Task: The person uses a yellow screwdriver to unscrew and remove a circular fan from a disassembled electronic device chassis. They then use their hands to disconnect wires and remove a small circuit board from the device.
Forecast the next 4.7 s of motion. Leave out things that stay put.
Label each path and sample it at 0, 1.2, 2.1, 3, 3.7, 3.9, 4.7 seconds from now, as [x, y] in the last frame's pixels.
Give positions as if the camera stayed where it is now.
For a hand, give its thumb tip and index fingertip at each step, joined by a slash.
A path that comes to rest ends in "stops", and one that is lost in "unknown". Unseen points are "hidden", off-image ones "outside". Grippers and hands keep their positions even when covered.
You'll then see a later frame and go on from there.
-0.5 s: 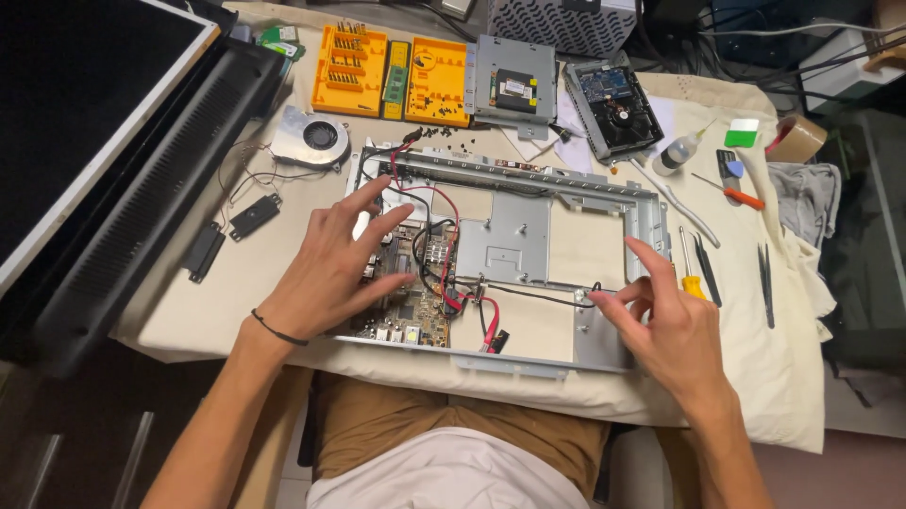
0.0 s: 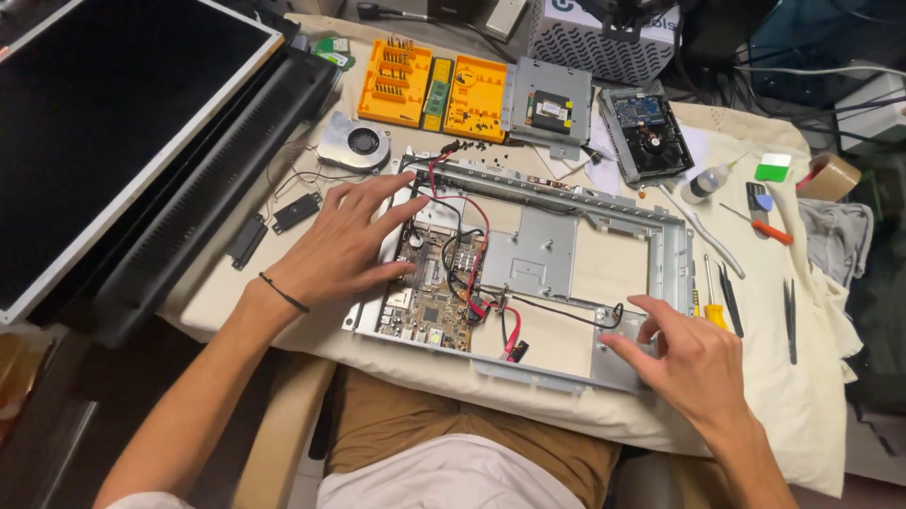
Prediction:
yellow-handled screwdriver: [713, 310] [713, 310] [720, 319] [766, 313] [547, 229] [532, 220] [506, 208]
left hand: [413, 268]/[424, 200] [450, 295]/[462, 272] [435, 301]/[447, 266] [426, 279]/[430, 246] [411, 257]/[415, 223] [417, 260]/[422, 227] [417, 263]/[423, 231]
right hand: [607, 338]/[635, 306] [562, 319]/[565, 313] [718, 337]/[713, 339] [772, 321]/[791, 314] [543, 231]/[557, 217] [530, 221]/[541, 212] [497, 206]/[502, 174]

